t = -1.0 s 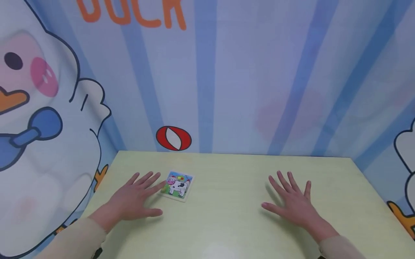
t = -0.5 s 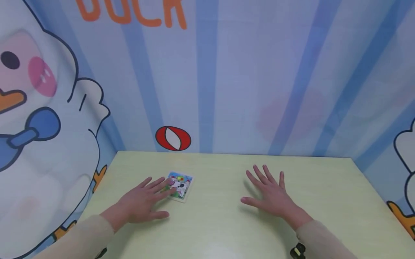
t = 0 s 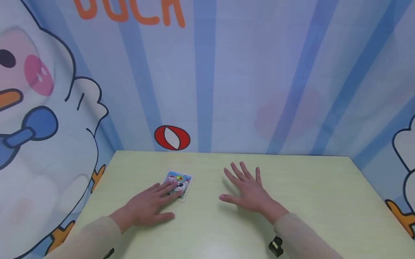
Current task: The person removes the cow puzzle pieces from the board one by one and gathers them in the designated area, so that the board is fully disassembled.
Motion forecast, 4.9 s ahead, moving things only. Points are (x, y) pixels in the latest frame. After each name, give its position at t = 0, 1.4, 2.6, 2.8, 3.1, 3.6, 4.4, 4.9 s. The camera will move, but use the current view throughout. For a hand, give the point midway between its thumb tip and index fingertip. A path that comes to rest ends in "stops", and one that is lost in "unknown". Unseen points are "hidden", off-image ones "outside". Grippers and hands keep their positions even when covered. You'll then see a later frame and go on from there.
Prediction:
wooden cow puzzle board: (176, 186) (184, 188) stops
left hand: (180, 198) (195, 197) (180, 179) (180, 180) (181, 182) (182, 184) (196, 191) (199, 188)

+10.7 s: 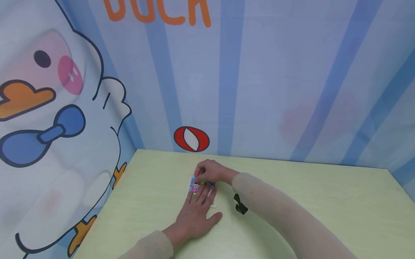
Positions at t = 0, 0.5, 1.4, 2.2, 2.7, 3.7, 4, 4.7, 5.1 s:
blue cow-head puzzle piece: (194, 181) (195, 179) (228, 181) (237, 185) stops
right hand: (196, 176) (198, 173) (228, 173) (236, 178) (236, 178) (221, 173) (215, 171) (210, 170) (207, 171)

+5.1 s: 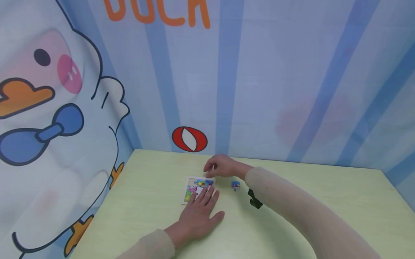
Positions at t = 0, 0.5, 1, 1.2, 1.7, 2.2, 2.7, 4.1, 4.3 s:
right hand: (205, 171) (201, 174) (200, 177) (200, 177) (199, 178) stops

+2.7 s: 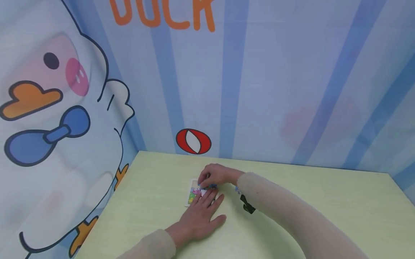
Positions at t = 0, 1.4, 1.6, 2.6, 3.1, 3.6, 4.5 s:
blue and yellow puzzle piece: (201, 186) (201, 185) (202, 184) (227, 178) (241, 181) (250, 187) (253, 191)
right hand: (200, 181) (200, 181) (200, 178) (220, 172) (235, 174) (243, 180) (246, 184)

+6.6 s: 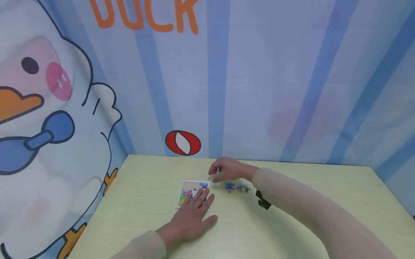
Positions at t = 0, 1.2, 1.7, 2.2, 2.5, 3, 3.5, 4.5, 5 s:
left hand: (215, 199) (206, 202) (205, 202) unknown
right hand: (211, 174) (202, 179) (200, 182) stops

